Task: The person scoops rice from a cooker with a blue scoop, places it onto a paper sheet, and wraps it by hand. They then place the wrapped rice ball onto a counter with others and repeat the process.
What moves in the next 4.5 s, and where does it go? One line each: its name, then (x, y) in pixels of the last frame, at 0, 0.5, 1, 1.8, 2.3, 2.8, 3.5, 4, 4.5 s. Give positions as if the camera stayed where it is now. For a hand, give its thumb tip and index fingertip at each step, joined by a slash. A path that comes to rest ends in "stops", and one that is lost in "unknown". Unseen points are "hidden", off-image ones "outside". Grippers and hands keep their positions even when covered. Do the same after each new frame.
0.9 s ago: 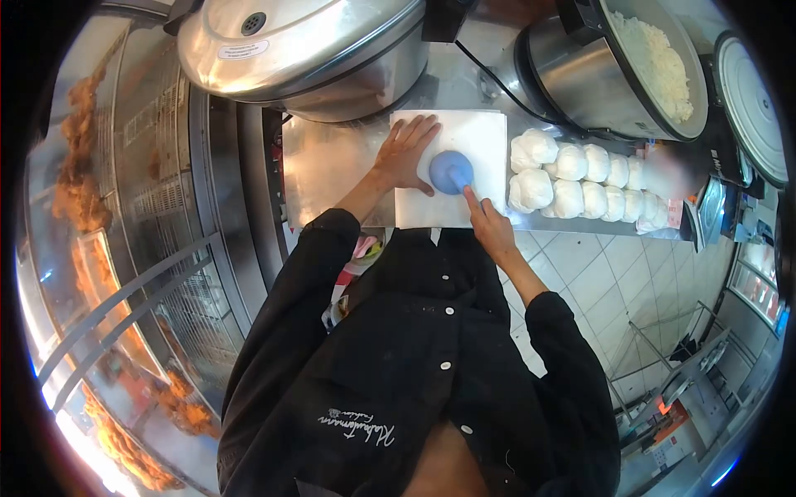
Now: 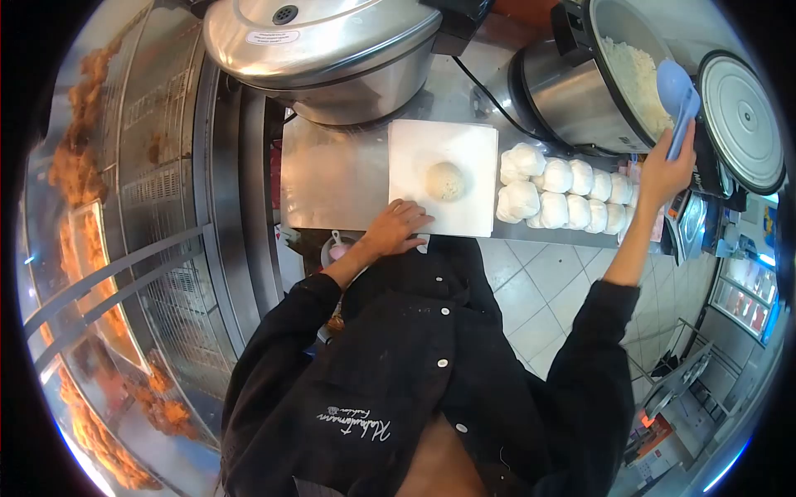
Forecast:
left hand: (423, 235)/(429, 218) (427, 212)/(428, 207) (393, 211)/(408, 202) (397, 190)/(392, 193) (437, 226)/(451, 207) (437, 226)/(450, 207) (372, 162)/(378, 144) (378, 185)/(386, 164) (415, 208)/(427, 201)
right hand: (665, 126)/(690, 117) (466, 212)/(468, 194) (480, 218)/(478, 212) (483, 206)/(484, 210) (477, 193)/(485, 183) (453, 169)/(447, 160) (457, 219)/(453, 209) (460, 223)/(454, 214) (502, 246)/(504, 235)

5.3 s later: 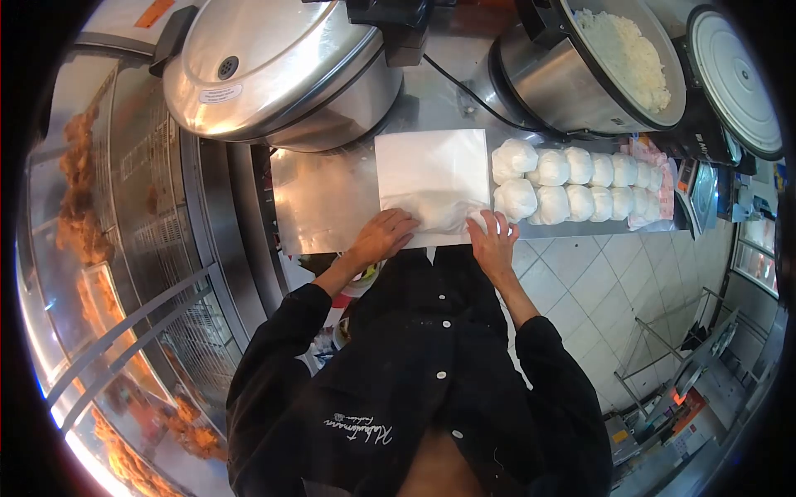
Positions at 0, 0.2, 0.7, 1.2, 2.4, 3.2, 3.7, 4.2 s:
white paper wrapping sheet: (433, 185) (433, 185) (432, 185) (434, 190) (434, 210) (409, 198) (465, 382) (486, 248)
ball of cooked rice: hidden hidden (436, 209) (435, 209) (435, 213) (443, 251) (466, 385) (473, 245)
left hand: (409, 232)/(415, 220) (408, 232)/(414, 221) (408, 218)/(410, 214) (408, 202)/(405, 187) (411, 230)/(413, 218) (408, 217)/(407, 206) (423, 291)/(518, 338) (473, 257)/(437, 180)
right hand: (470, 228)/(470, 215) (460, 237)/(460, 223) (464, 215)/(464, 209) (462, 197)/(466, 184) (461, 218)/(457, 207) (404, 173)/(424, 167) (453, 476)/(505, 443) (511, 265)/(529, 209)

